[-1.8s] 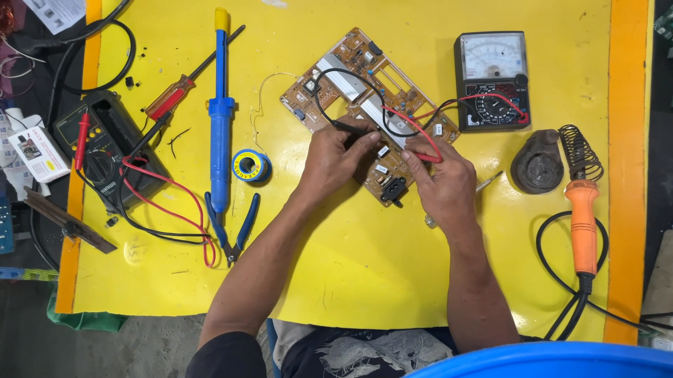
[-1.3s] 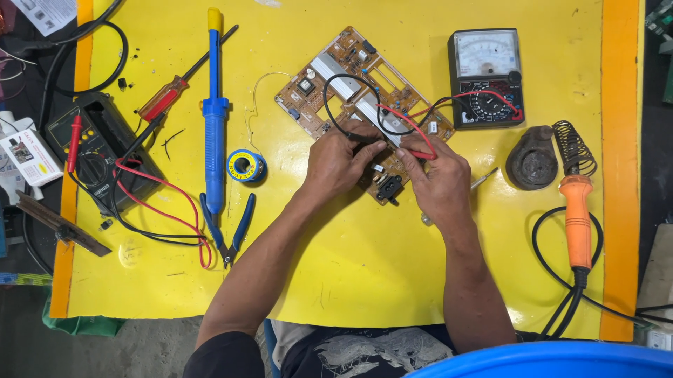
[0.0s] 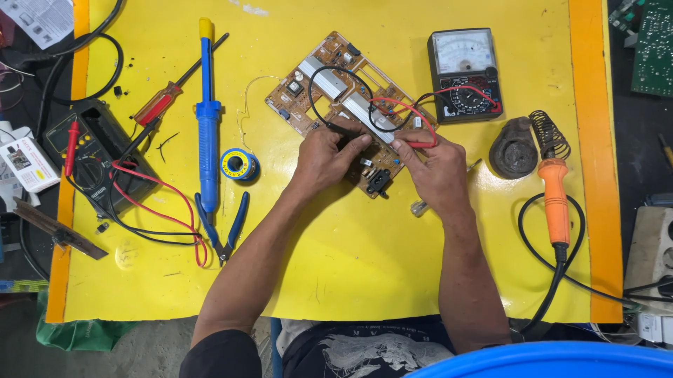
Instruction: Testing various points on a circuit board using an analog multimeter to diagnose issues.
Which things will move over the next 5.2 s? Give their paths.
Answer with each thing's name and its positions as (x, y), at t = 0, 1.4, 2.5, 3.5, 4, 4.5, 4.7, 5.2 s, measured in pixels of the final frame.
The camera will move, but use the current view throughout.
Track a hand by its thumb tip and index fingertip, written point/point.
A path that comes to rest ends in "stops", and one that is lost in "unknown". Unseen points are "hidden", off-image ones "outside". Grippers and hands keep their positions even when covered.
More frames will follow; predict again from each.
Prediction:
brown circuit board with silver heatsinks: (352, 110) (351, 110) (334, 122) (340, 119) stops
red multimeter probe with lead: (416, 145) (409, 148) (400, 149) (386, 146) (377, 154) (357, 134) (346, 132) (363, 213)
black multimeter probe with lead: (346, 131) (363, 147) (326, 118) (357, 123) (378, 134) (436, 143) (485, 137) (497, 142)
left hand: (371, 139)/(372, 138) (380, 151)/(383, 140) (344, 117)/(346, 112) (362, 135)/(371, 137) (381, 155)/(388, 160) (378, 155)/(375, 141) (341, 135)/(360, 144) (359, 221)/(367, 227)
right hand: (398, 142)/(397, 142) (395, 147)/(398, 149) (385, 146)/(388, 152) (389, 144)/(388, 128) (379, 165)/(391, 172) (449, 134)/(430, 135) (495, 128)/(495, 115) (487, 146)/(494, 124)

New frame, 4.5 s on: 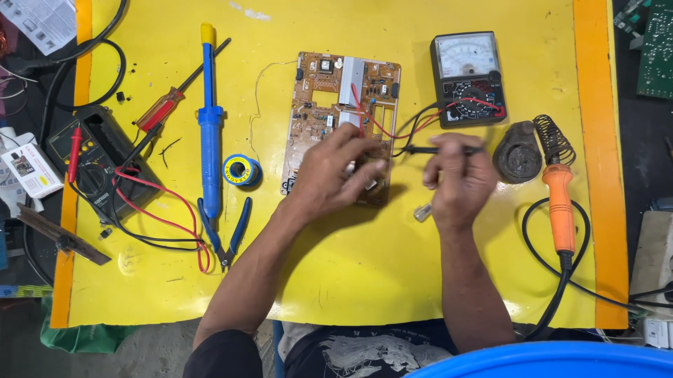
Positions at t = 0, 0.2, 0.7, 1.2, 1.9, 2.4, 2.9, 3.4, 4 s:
brown circuit board with silver heatsinks: (342, 128) (342, 128) (342, 128) (342, 126) (341, 111) stops
red multimeter probe with lead: (360, 142) (348, 140) (366, 220) (343, 190) (304, 156) (349, 182) (337, 174) (343, 173) (340, 134)
black multimeter probe with lead: (440, 150) (490, 145) (501, 151) (385, 147) (382, 162) (476, 139) (454, 186) (395, 152) (415, 142)
left hand: (381, 162)/(378, 148) (343, 143)/(363, 152) (362, 228)/(370, 234) (344, 200)/(356, 177) (305, 159)/(314, 124) (370, 163)/(391, 148) (359, 159)/(368, 127) (342, 176)/(378, 148) (355, 138)/(355, 127)
right hand: (452, 142)/(433, 142) (500, 136)/(499, 123) (491, 155)/(499, 132) (383, 162)/(383, 129) (362, 166)/(363, 155) (472, 126)/(464, 123) (481, 133)/(450, 171) (376, 165)/(372, 152) (406, 138)/(405, 119)

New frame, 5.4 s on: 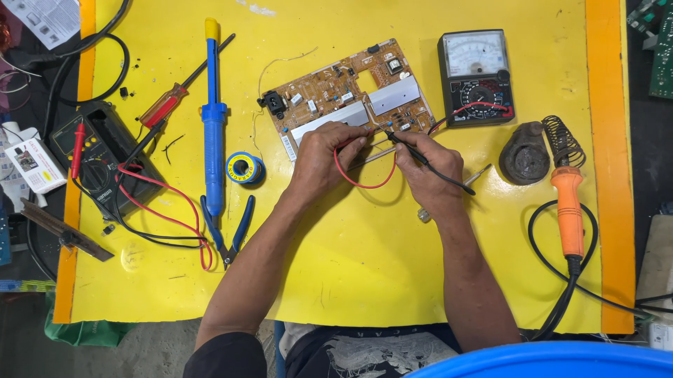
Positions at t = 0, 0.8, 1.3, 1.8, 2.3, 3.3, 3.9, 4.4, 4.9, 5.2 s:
red multimeter probe with lead: (352, 138) (366, 125) (368, 125) (355, 133) (354, 133) (358, 141) (360, 143) (342, 124) (337, 120) (312, 107)
black multimeter probe with lead: (410, 150) (426, 136) (425, 136) (422, 143) (420, 143) (428, 154) (426, 156) (435, 147) (434, 141) (392, 158)
left hand: (364, 139)/(370, 132) (380, 124)/(382, 119) (380, 124)/(385, 118) (370, 133)/(374, 126) (369, 132)/(372, 126) (374, 141)/(376, 138) (378, 140)/(380, 136) (357, 126)/(359, 115) (346, 119)/(349, 108) (323, 103)/(326, 94)
right hand: (402, 146)/(397, 138) (412, 131)/(416, 122) (412, 131)/(416, 124) (404, 140)/(407, 134) (405, 141)/(406, 135) (411, 154)/(409, 147) (415, 156)/(410, 148) (423, 142)/(422, 136) (419, 134)/(419, 130) (378, 156)/(376, 147)

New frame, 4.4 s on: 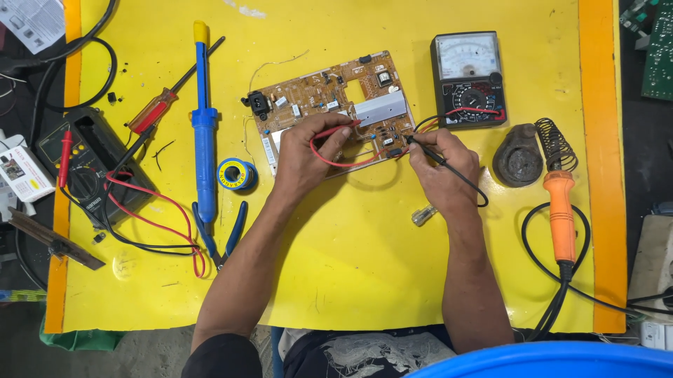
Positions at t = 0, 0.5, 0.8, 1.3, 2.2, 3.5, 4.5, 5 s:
brown circuit board with silver heatsinks: (330, 120) (330, 120) (328, 120) (345, 108) (350, 104) stops
red multimeter probe with lead: (333, 130) (328, 126) (302, 114) (312, 140) (326, 142) (331, 147) stops
black multimeter probe with lead: (428, 152) (427, 146) (384, 165) (402, 150) (380, 162) (379, 164) stops
left hand: (348, 132)/(351, 121) (338, 125)/(340, 114) (314, 110)/(316, 100) (328, 146)/(330, 133) (340, 142)/(344, 136) (341, 147)/(346, 141) stops
right hand: (415, 147)/(415, 141) (411, 139)/(411, 135) (370, 163)/(368, 153) (384, 144)/(387, 143) (364, 153)/(366, 153) stops

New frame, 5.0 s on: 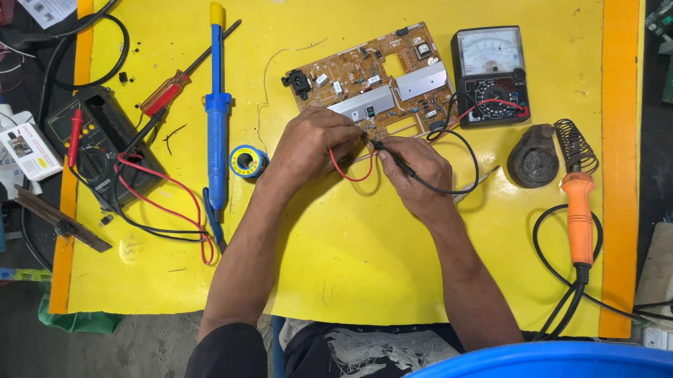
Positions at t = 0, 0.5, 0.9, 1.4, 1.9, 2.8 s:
red multimeter probe with lead: (343, 142) (344, 143) (330, 132) (335, 135) (336, 137) (331, 134)

